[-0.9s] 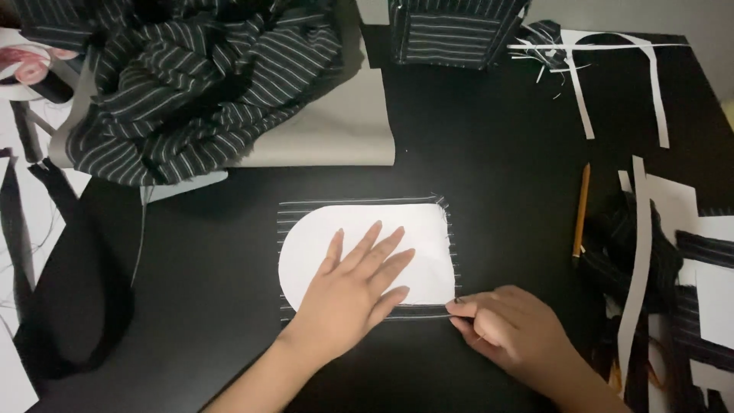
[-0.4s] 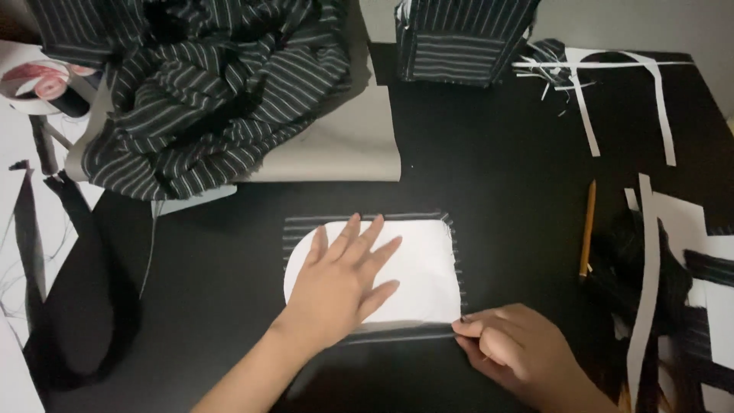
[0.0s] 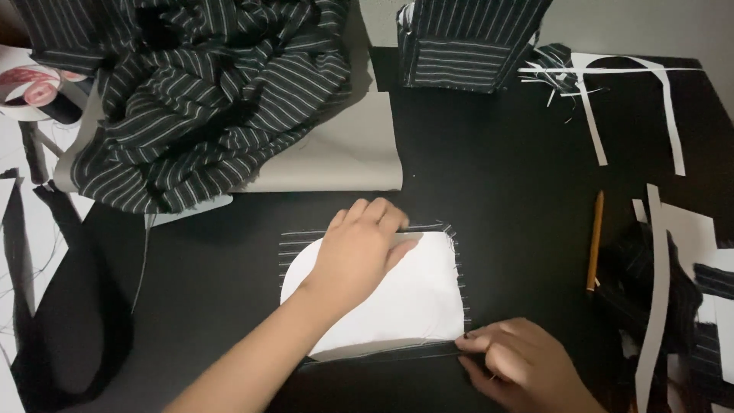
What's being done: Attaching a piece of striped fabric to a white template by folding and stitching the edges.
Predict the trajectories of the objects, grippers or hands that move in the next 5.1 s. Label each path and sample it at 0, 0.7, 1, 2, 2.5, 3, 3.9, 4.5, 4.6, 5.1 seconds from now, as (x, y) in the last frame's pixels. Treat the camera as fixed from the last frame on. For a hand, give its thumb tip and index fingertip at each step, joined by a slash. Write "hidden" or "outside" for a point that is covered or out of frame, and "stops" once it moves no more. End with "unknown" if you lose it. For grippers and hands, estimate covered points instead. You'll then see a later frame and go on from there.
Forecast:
white template with striped fabric backing: (374, 293) (371, 291) (371, 291) (380, 276) (380, 283) (386, 292) (383, 290) (382, 289) (382, 289) (362, 302)
sewing needle with thread: (493, 376) (494, 368) (497, 363) hidden hidden hidden (464, 345) (465, 344) (464, 343) (462, 350)
left hand: (413, 242)/(400, 225) (447, 352)/(436, 358) (447, 351)/(442, 347) (452, 352)/(456, 344) (450, 354)/(451, 354) (443, 342)/(446, 338) (440, 334)/(444, 337) (441, 337)/(442, 340) (441, 336)/(443, 339) (442, 353)/(449, 339)
right hand: (460, 363)/(495, 374) (466, 357)/(503, 371) (464, 361)/(465, 345) (466, 362)/(470, 339) (616, 330)/(620, 341) (641, 316)/(642, 313) (478, 373)/(471, 372) (479, 371)/(471, 370) (479, 370)/(468, 371) (479, 373)/(472, 377)

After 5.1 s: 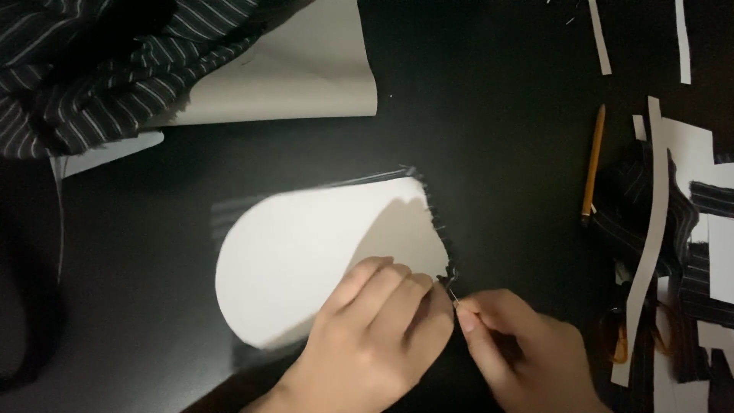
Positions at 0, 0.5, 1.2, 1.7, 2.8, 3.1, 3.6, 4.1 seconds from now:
white template with striped fabric backing: (333, 255) (343, 238) (347, 225) (345, 223) (340, 225) (340, 231) (344, 227) (344, 227)
sewing needle with thread: (453, 295) (456, 298) (454, 300) hidden hidden (464, 245) hidden hidden
left hand: (436, 310)/(443, 290) (435, 305)/(439, 304) (430, 301)/(438, 311) (444, 296)/(433, 293) (416, 289)/(426, 300) (418, 296)/(425, 300) (411, 293)/(414, 289) (409, 297)/(410, 298)
right hand: (472, 318)/(464, 322) (472, 319)/(462, 313) (465, 319)/(455, 309) (464, 307)/(465, 296) (449, 290)/(446, 281) (475, 231)/(471, 228) (612, 71)/(625, 66) (679, 29)/(668, 37)

